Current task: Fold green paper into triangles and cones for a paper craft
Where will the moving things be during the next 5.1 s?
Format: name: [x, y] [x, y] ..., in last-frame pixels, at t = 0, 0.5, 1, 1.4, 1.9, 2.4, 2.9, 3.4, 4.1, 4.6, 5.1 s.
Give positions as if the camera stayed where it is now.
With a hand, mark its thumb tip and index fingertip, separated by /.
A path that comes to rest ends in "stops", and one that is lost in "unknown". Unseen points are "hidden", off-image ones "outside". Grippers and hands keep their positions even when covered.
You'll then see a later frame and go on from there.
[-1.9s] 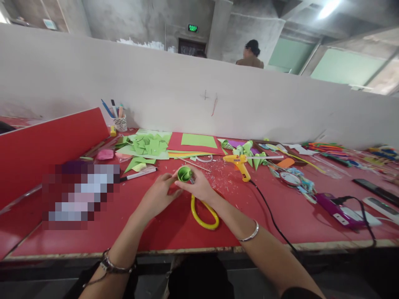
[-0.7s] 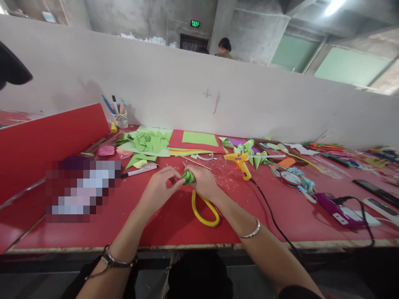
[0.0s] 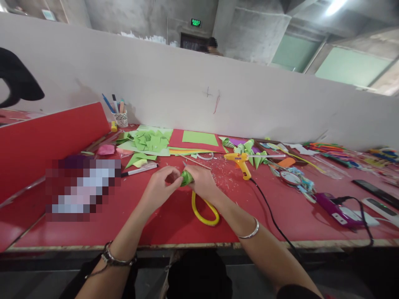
green folded paper cone: [186, 178] [190, 175] [187, 182] [185, 182] [185, 182] [184, 180] [185, 175] [188, 179] [187, 177] [183, 179] [173, 168]
left hand: [182, 178]/[179, 180] [181, 180]/[187, 174] [181, 180]/[181, 181] [179, 181]/[178, 184] [179, 180]/[179, 181] [178, 180]/[180, 182] [179, 177]/[176, 182] [183, 180]/[186, 174] [186, 182]/[189, 171] [185, 181]/[189, 174] [180, 169]/[178, 164]
right hand: [186, 179]/[186, 178] [187, 180]/[186, 178] [182, 188]/[182, 185] [181, 188]/[184, 185] [181, 187]/[184, 185] [180, 186]/[183, 184] [181, 181]/[182, 175] [182, 186]/[183, 183] [180, 183]/[178, 176] [184, 182]/[178, 175] [175, 183]/[182, 187]

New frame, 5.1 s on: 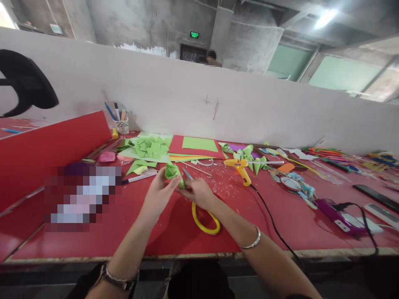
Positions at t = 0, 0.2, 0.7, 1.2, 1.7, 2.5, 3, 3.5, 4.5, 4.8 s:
green folded paper cone: [174, 175] [168, 177] [169, 183] [164, 182] [145, 198] [150, 192] [168, 197] [162, 190] [174, 192] [171, 208]
small clear plastic bag with yellow label: [144, 170] [144, 170] [144, 170] [144, 170] [144, 170] [143, 170] [142, 169] [139, 168] [181, 170] [178, 172]
left hand: [180, 177]/[178, 171] [178, 176]/[175, 176] [187, 183]/[176, 193] [179, 181]/[171, 194] [146, 205]/[158, 206] [154, 193]/[171, 192] [173, 206]/[174, 198] [167, 196]/[170, 193] [176, 192]/[168, 169] [175, 180]/[169, 163]
right hand: [175, 190]/[182, 194] [173, 199]/[179, 198] [182, 184]/[185, 196] [178, 184]/[180, 191] [142, 176]/[136, 174] [138, 167]/[125, 166] [150, 173]/[149, 170] [147, 170]/[146, 171] [191, 167]/[191, 164] [186, 172]/[185, 170]

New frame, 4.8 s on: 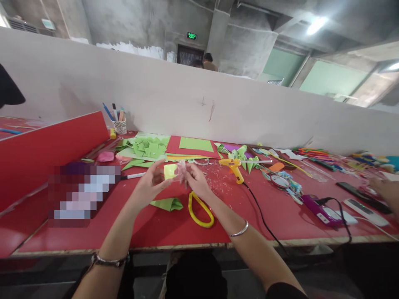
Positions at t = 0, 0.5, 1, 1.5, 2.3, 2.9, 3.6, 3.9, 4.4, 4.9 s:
small clear plastic bag with yellow label: [176, 171] [172, 175] [170, 175] stops
left hand: [173, 178]/[168, 163] [175, 181]/[171, 177] [172, 174]/[171, 181] [171, 175]/[171, 181] [172, 173]/[171, 181] [170, 173]/[170, 182] [172, 175]/[170, 184] [173, 176]/[171, 183] [170, 174]/[170, 182] [168, 171]/[169, 176]
right hand: [183, 171]/[182, 169] [184, 173]/[181, 169] [183, 174]/[184, 175] [183, 177]/[185, 174] [184, 175]/[178, 177] [182, 177]/[179, 178] [184, 175]/[185, 177] [183, 175]/[187, 177] [187, 171]/[187, 173] [188, 170]/[188, 173]

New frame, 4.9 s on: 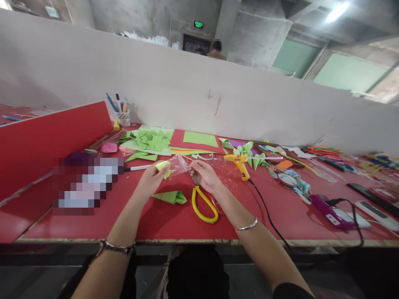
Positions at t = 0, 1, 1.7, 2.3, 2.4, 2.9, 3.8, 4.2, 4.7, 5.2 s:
small clear plastic bag with yellow label: [172, 165] [170, 164] [170, 165] [163, 166] [161, 167] [164, 172] hidden hidden hidden [156, 176]
left hand: [172, 164]/[172, 170] [170, 162]/[168, 168] [170, 162]/[169, 167] [164, 166]/[159, 164] [161, 167]/[153, 162] [172, 169]/[171, 162] [180, 176]/[182, 177] [179, 179]/[180, 179] [180, 180]/[180, 181] [181, 186]/[179, 184]
right hand: [192, 164]/[192, 167] [190, 166]/[190, 163] [195, 161]/[192, 161] [194, 167]/[184, 161] [195, 165]/[183, 161] [188, 172]/[179, 164] [190, 164]/[178, 158] [195, 160]/[180, 155] [197, 161]/[180, 153] [194, 172]/[168, 163]

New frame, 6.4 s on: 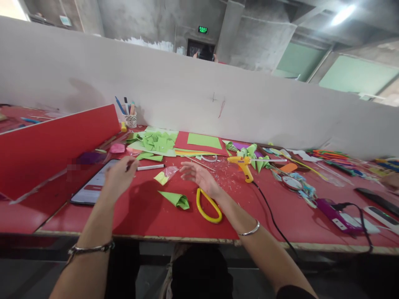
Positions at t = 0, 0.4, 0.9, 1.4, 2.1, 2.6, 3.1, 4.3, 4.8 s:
left hand: [138, 163]/[138, 167] [186, 170]/[183, 177] [188, 170]/[188, 176] [188, 173]/[189, 175] [188, 169]/[188, 173] [189, 171]/[190, 177] [178, 169]/[182, 167] [176, 168]/[180, 169] [170, 209]/[182, 185]
right hand: [196, 168]/[182, 165] [186, 176]/[181, 169] [189, 171]/[184, 170] [190, 172]/[185, 170] [190, 169]/[189, 170] [193, 166]/[193, 169] [199, 163]/[198, 162] [203, 159]/[201, 164] [199, 162]/[200, 169]

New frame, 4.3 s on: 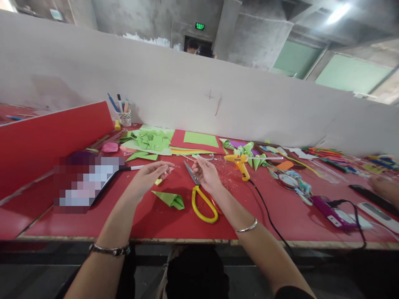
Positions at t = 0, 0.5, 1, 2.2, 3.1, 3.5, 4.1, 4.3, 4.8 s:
green folded paper cone: [170, 199] [170, 199] [177, 194] [173, 177] stops
left hand: [170, 167]/[174, 168] [163, 211]/[177, 185] [179, 201]/[178, 196] [181, 181]/[180, 174] stops
right hand: [198, 158]/[196, 163] [194, 161]/[195, 168] [190, 166]/[189, 161] [183, 173]/[179, 171] stops

